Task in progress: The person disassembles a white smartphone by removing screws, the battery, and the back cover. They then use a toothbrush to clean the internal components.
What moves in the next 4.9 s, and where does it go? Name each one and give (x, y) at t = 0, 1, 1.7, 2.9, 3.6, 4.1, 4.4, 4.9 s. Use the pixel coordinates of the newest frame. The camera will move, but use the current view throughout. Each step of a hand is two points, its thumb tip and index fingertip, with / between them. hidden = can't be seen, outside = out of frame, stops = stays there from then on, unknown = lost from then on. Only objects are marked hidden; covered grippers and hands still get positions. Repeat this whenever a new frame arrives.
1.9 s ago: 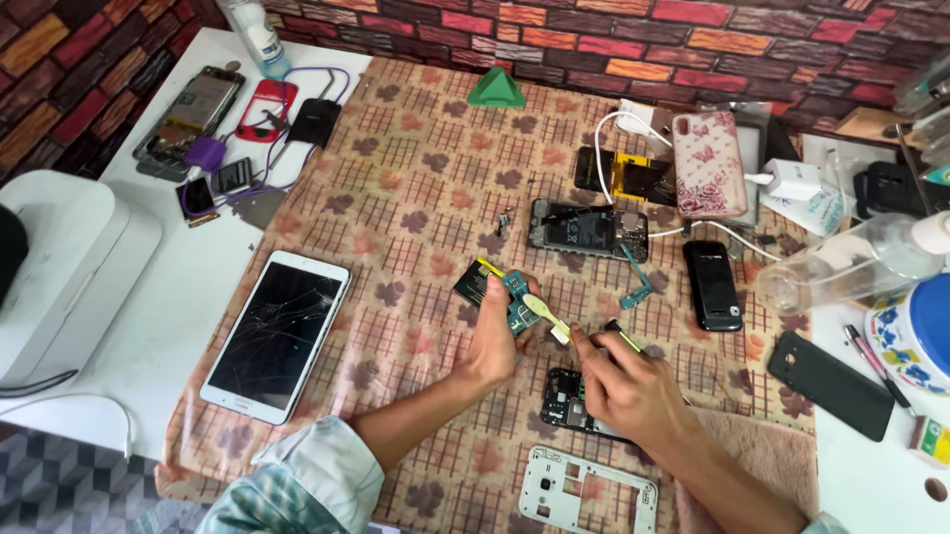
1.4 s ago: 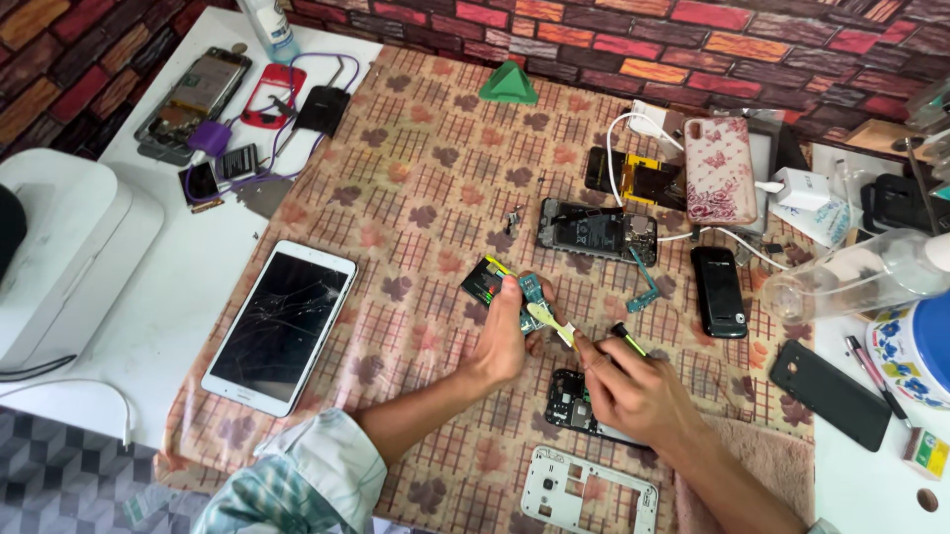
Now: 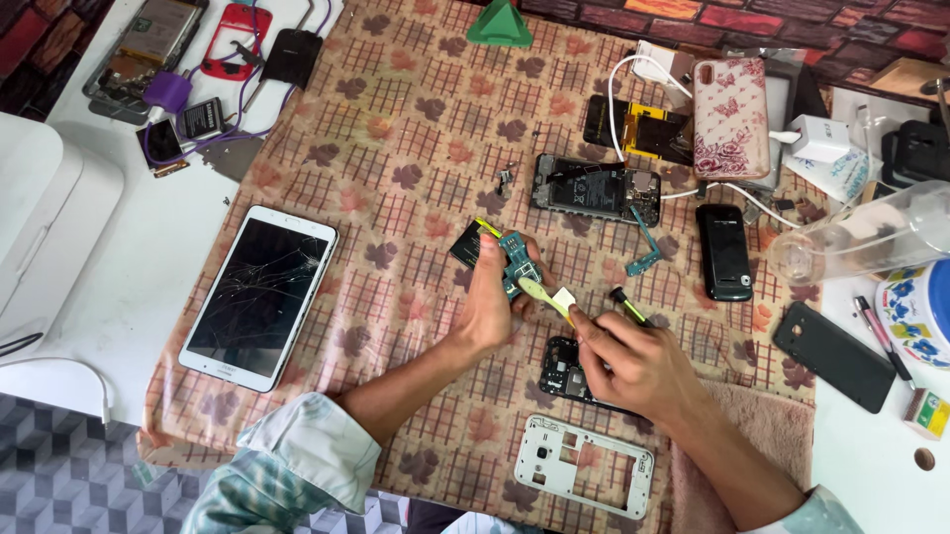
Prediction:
yellow toothbrush: (564, 311) (567, 298) (564, 304) (558, 303) (560, 317) (571, 300) (571, 302) (592, 296)
right hand: (588, 338)/(572, 314) (587, 334)/(577, 309) (586, 335)/(571, 300) (580, 344)/(567, 309) (578, 338)/(564, 317) (590, 324)/(576, 307) (588, 328)/(573, 318) (609, 313)/(599, 301)

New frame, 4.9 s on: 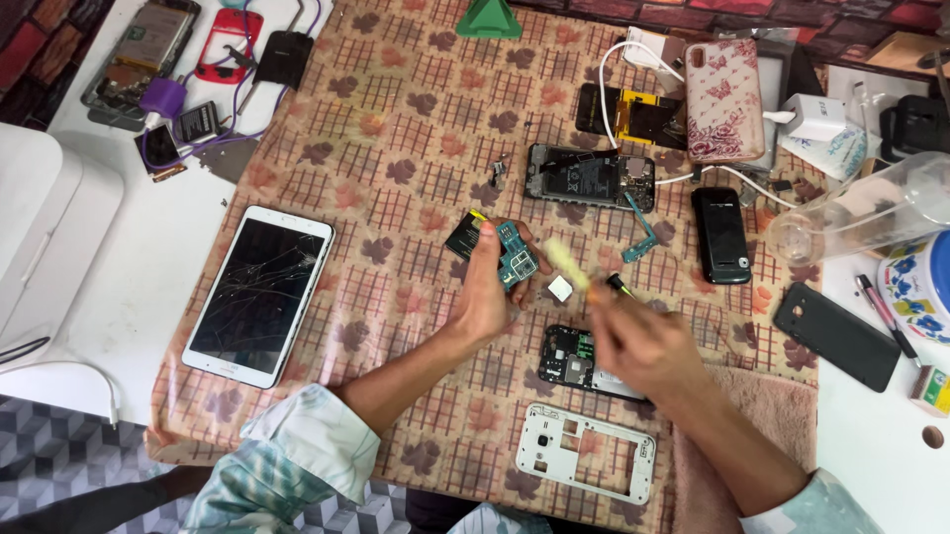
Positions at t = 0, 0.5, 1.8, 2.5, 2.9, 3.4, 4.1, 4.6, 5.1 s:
teal phone circuit board: (514, 257) (554, 292) (582, 267) (572, 254) (558, 227) (550, 213) (560, 227) (557, 227) (554, 218)
yellow toothbrush: (586, 286) (606, 280) (628, 269) (627, 265) (597, 279) stops
left hand: (481, 224)/(530, 244) (552, 257)/(569, 306) (562, 292)/(575, 276) (554, 265)/(568, 265) (547, 260)/(564, 246) (546, 252)/(563, 239) (545, 260)/(564, 252) (546, 263)/(559, 247) (546, 260)/(560, 238)
right hand: (604, 303)/(593, 291) (592, 307)/(599, 280) (606, 290)/(622, 266) (619, 280)/(620, 266) (607, 294)/(601, 273) (606, 293)/(600, 272) stops

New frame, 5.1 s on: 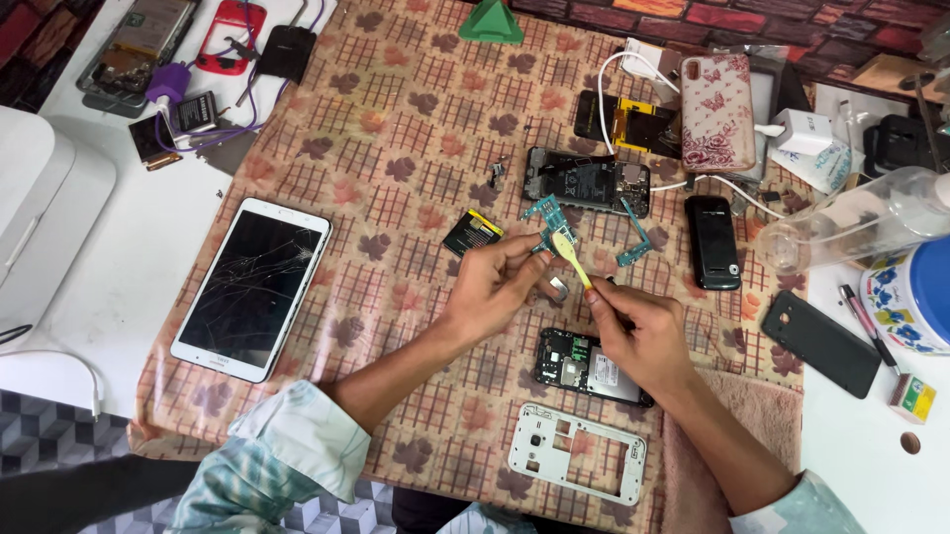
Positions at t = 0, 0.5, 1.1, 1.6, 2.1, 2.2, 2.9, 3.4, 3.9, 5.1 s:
teal phone circuit board: (551, 221) (549, 221) (551, 222) (552, 223) (546, 218) (553, 226) (549, 220) (556, 225) (552, 222) (579, 264)
yellow toothbrush: (586, 282) (584, 282) (584, 287) (586, 282) (583, 282) (584, 281) (583, 286) (590, 284) (587, 286) (636, 274)
left hand: (542, 262)/(556, 241) (543, 260)/(558, 237) (541, 258)/(558, 246) (543, 261)/(559, 244) (538, 260)/(555, 251) (542, 261)/(558, 251) (540, 259)/(556, 251) (541, 264)/(557, 257) (538, 261)/(547, 240) (553, 287)/(568, 283)
right hand: (593, 296)/(591, 276) (592, 297)/(589, 276) (592, 298)/(587, 281) (594, 295)/(591, 278) (591, 297)/(590, 278) (591, 296)/(590, 278) (592, 297)/(589, 280) (596, 295)/(593, 280) (594, 294)/(593, 275) (604, 299)/(611, 273)

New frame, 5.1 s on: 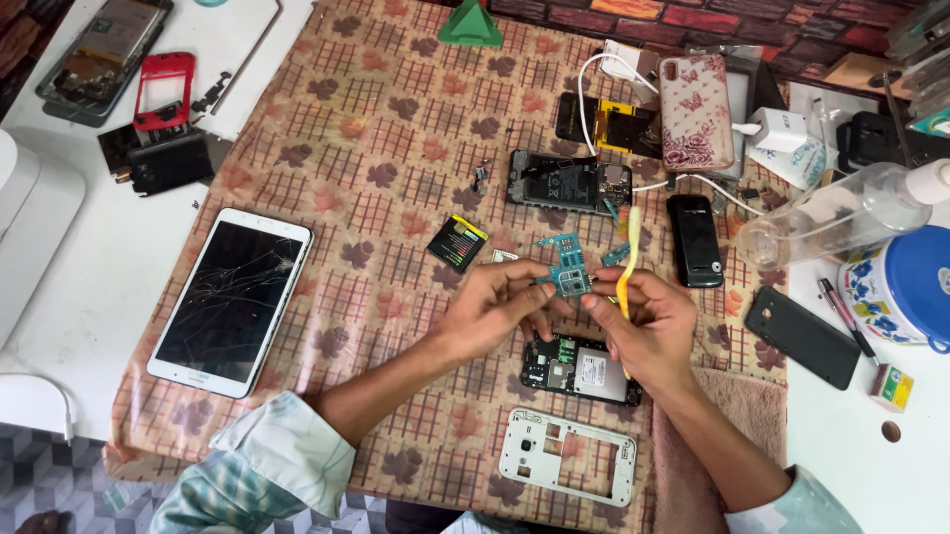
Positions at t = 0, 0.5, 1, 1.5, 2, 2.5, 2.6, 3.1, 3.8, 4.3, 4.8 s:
teal phone circuit board: (568, 267) (572, 304) (554, 255) (561, 267) (553, 251) (557, 263) (553, 254) (551, 252) (551, 253) (557, 261) (556, 260)
yellow toothbrush: (625, 276) (615, 303) (592, 279) (581, 290) (583, 293) (577, 292) (578, 294) (589, 284) (589, 290) (580, 293) (574, 295)
left hand: (542, 291)/(558, 287) (544, 278)/(559, 261) (528, 263)/(532, 231) (530, 273)/(538, 244) (526, 264)/(534, 232) (531, 273)/(535, 238) (525, 265)/(527, 230) (519, 266)/(526, 235) (521, 267)/(530, 238) stops
right hand: (594, 302)/(600, 276) (599, 303)/(596, 289) (602, 296)/(594, 281) (583, 302)/(586, 288) (592, 306)/(592, 290) (585, 304)/(584, 292) (585, 307)/(584, 295) (598, 296)/(603, 283) (593, 301)/(598, 286) (586, 305)/(585, 292) (587, 304)/(585, 293)

